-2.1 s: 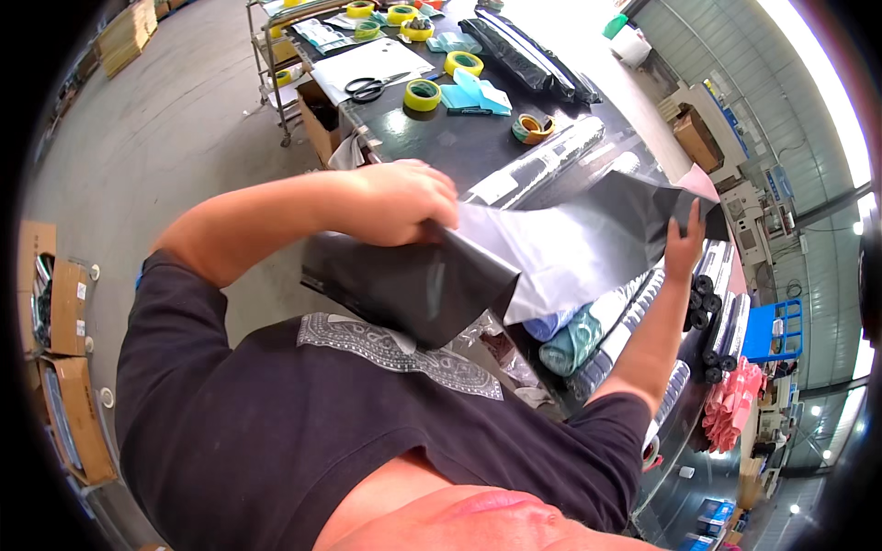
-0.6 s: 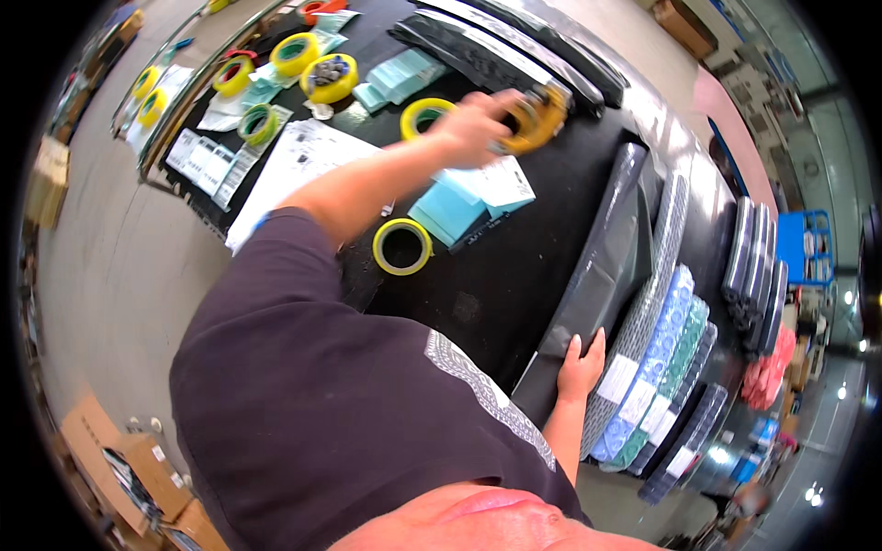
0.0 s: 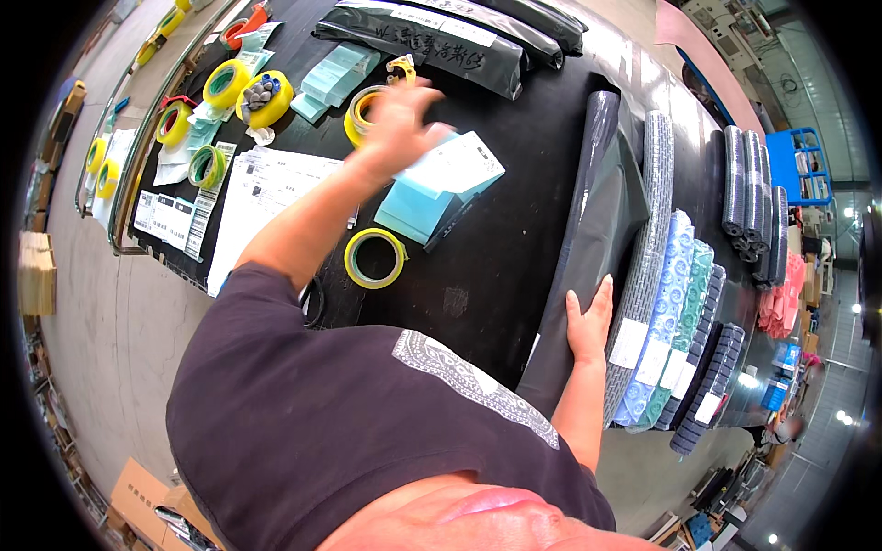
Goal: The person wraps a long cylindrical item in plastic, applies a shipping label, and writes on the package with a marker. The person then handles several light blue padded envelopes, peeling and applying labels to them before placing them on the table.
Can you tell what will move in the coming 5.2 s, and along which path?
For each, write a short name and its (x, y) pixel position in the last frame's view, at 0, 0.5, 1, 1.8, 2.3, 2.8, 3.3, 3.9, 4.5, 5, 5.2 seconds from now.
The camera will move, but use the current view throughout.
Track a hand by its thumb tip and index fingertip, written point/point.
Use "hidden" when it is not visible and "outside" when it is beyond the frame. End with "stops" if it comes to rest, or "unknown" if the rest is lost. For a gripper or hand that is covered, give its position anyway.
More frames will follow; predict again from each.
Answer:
gray plastic mailer bag: (590, 255) (585, 215) (547, 189) (558, 187) (558, 240) (572, 207) (566, 241) (568, 255) (577, 296) (562, 315) (572, 329)
dark shrink-wrapped roll: (593, 158) (593, 158) (592, 271) (551, 424) (521, 472) (519, 487) (505, 482) (486, 504) (497, 496) (503, 493) (514, 490)
left hand: (442, 129)/(439, 94) (613, 160)/(603, 108) (596, 180)/(607, 145) (534, 265)/(528, 226) (485, 311)/(513, 294) (510, 291)/(510, 283) (526, 309)/(524, 306) (536, 317)/(540, 307) (536, 340)/(526, 314) (537, 388)/(534, 394) (548, 408)/(544, 406)
right hand: (570, 294)/(608, 276) (577, 199)/(615, 180) (524, 372)/(587, 349) (532, 472)/(499, 449) (511, 515)/(484, 501) (510, 519)/(482, 505) (502, 530)/(473, 515) (488, 545)/(483, 518) (499, 533)/(476, 516) (508, 508)/(482, 496) (529, 484)/(505, 470)

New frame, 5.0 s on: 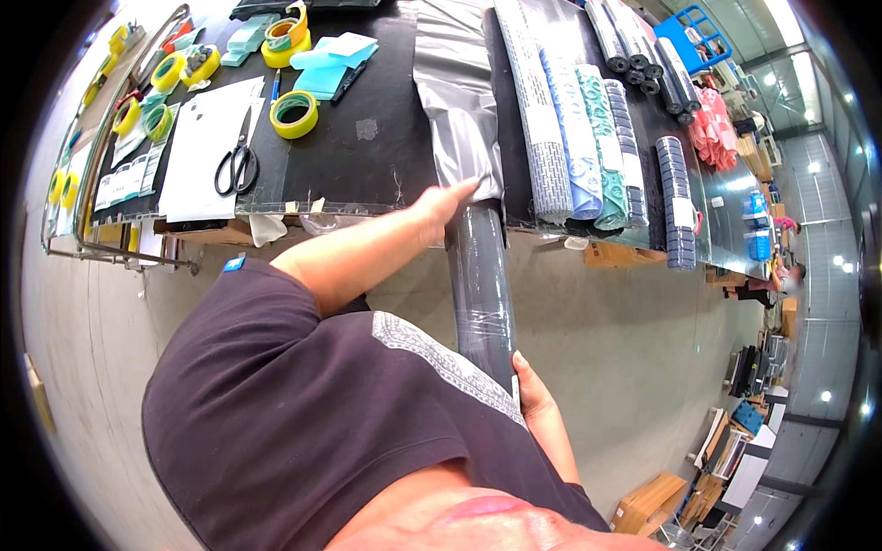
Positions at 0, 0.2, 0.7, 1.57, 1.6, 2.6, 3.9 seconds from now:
gray plastic mailer bag: (458, 96) (472, 104) (464, 21) (497, 109) (493, 121) (474, 149) (463, 174)
dark shrink-wrapped roll: (481, 275) (492, 270) (435, 115) (462, 269) (460, 283) hidden hidden
left hand: (474, 181)/(478, 199) (491, 189)/(493, 205) (443, 44)/(455, 56) (451, 227)/(454, 206) (449, 249)/(454, 222) (481, 256)/(450, 206) (425, 311)/(426, 310)
right hand: (516, 351)/(481, 355) (524, 308)/(491, 308) (476, 88)/(479, 102) (493, 204)/(475, 191) (490, 225)/(471, 212) (490, 232)/(475, 224) (429, 304)/(428, 295)

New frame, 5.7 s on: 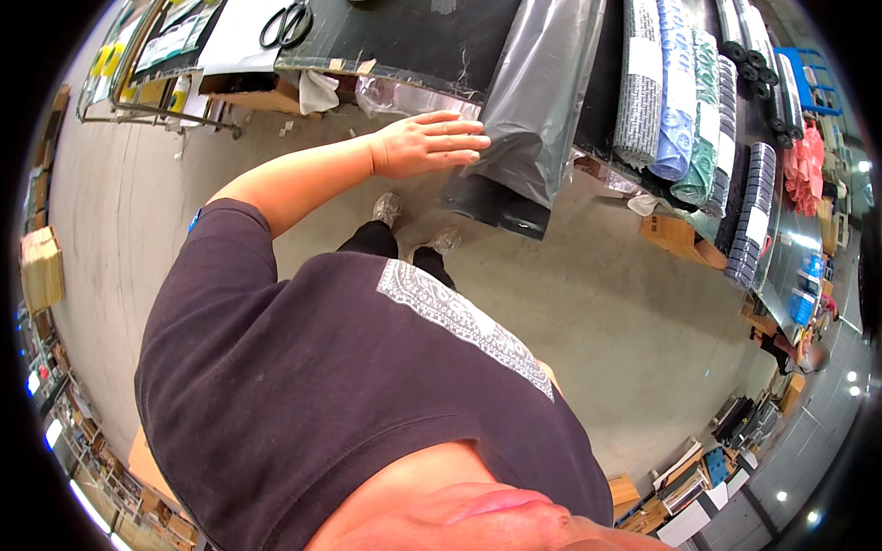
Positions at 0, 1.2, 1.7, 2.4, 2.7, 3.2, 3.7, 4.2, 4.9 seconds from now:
gray plastic mailer bag: (540, 90) (554, 20) (561, 23) outside stops
left hand: (443, 161)/(478, 155) (502, 111)/(496, 129) (501, 125)/(502, 116) outside outside outside outside outside outside
right hand: (511, 355)/(511, 353) (571, 136)/(560, 135) (553, 114)/(611, 105) outside outside outside outside outside outside

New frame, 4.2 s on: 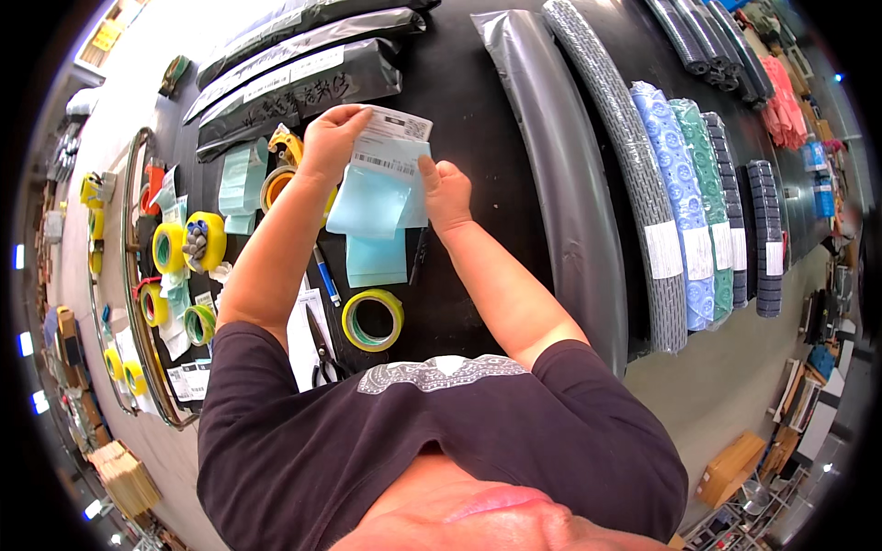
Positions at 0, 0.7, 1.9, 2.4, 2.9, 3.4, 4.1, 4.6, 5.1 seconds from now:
gray plastic mailer bag: (568, 179) (568, 179) (547, 189) (547, 185) (545, 172) (537, 175) (532, 173) (549, 217) (579, 294)
white shipping label: (391, 142) (541, 89) (550, 113) (549, 116) (544, 115) (535, 112) (551, 115) (527, 140) (580, 202)
light blue label backing strip: (376, 207) (392, 228) stops
left hand: (368, 111)/(369, 109) (530, 44)/(522, 38) (546, 101)/(551, 91) (536, 82)/(559, 58) (519, 121)/(496, 114) (506, 128)/(505, 123) (543, 137)/(558, 120) (497, 155)/(578, 155) (553, 263)/(617, 261)
right hand: (418, 158)/(429, 188) (481, 217)/(487, 192) (525, 170)/(538, 142) (524, 174)/(537, 145) (526, 171)/(556, 131) (521, 173)/(553, 130) (520, 171)/(571, 136) (547, 383)/(612, 332) (615, 436)/(656, 385)

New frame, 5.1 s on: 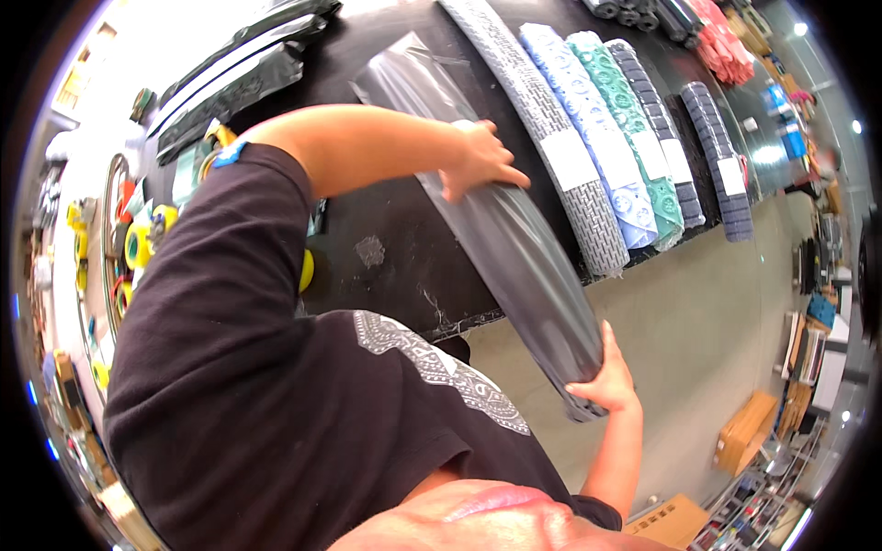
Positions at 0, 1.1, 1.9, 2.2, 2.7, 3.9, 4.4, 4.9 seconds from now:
gray plastic mailer bag: (499, 234) (517, 307) (540, 313) (540, 313) (540, 313) (504, 296) (474, 258) (457, 261)
white shipping label: (462, 131) (485, 316) hidden hidden (494, 343) (461, 317) (431, 259) (441, 257)
gray patterned rolled mat: (544, 124) (544, 124) (534, 152) (552, 138) (528, 52) stops
light blue rolled mat: (595, 135) (595, 135) (591, 145) (595, 129) (597, 74) stops
green rolled mat: (633, 138) (633, 138) (630, 145) (630, 131) (631, 80) stops
dark ribbed rolled mat: (660, 131) (660, 131) (660, 140) (654, 116) (651, 74) stops
left hand: (445, 194)/(520, 185) (485, 351)/(506, 284) (581, 190)/(522, 143) (586, 163)/(534, 116) (569, 140)/(522, 94) (299, 343)/(313, 345) (299, 334)/(297, 329) (300, 328)/(297, 318)
right hand: (572, 387)/(609, 322) (706, 240)/(730, 234) (662, 215)/(683, 200) (664, 181)/(680, 172) (708, 212)/(719, 210) (693, 244)/(667, 231) (664, 216)/(646, 223) (660, 221)/(653, 230)

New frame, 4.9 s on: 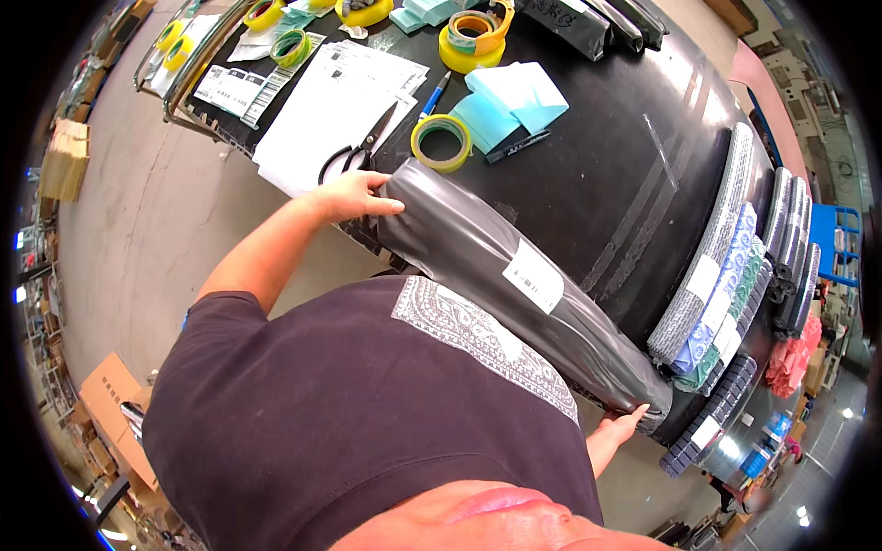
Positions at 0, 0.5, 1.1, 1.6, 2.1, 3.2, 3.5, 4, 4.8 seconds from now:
gray plastic mailer bag: (537, 289) (523, 253) stops
light blue label backing strip: (507, 105) (508, 100) (533, 98) (546, 78) (541, 94) (542, 102) stops
left hand: (398, 203)/(397, 190) (466, 100)/(466, 82) (530, 32)/(523, 32) (534, 69)/(534, 63) (543, 60)/(535, 50) (519, 102)/(522, 87) stops
right hand: (649, 405)/(636, 404) (562, 176)/(567, 153) (557, 95)/(553, 92) (624, 86)/(584, 77) (571, 94)/(564, 90) (573, 86)/(565, 82) (572, 86)/(563, 84) (571, 84)/(564, 82) (573, 85)/(577, 85)

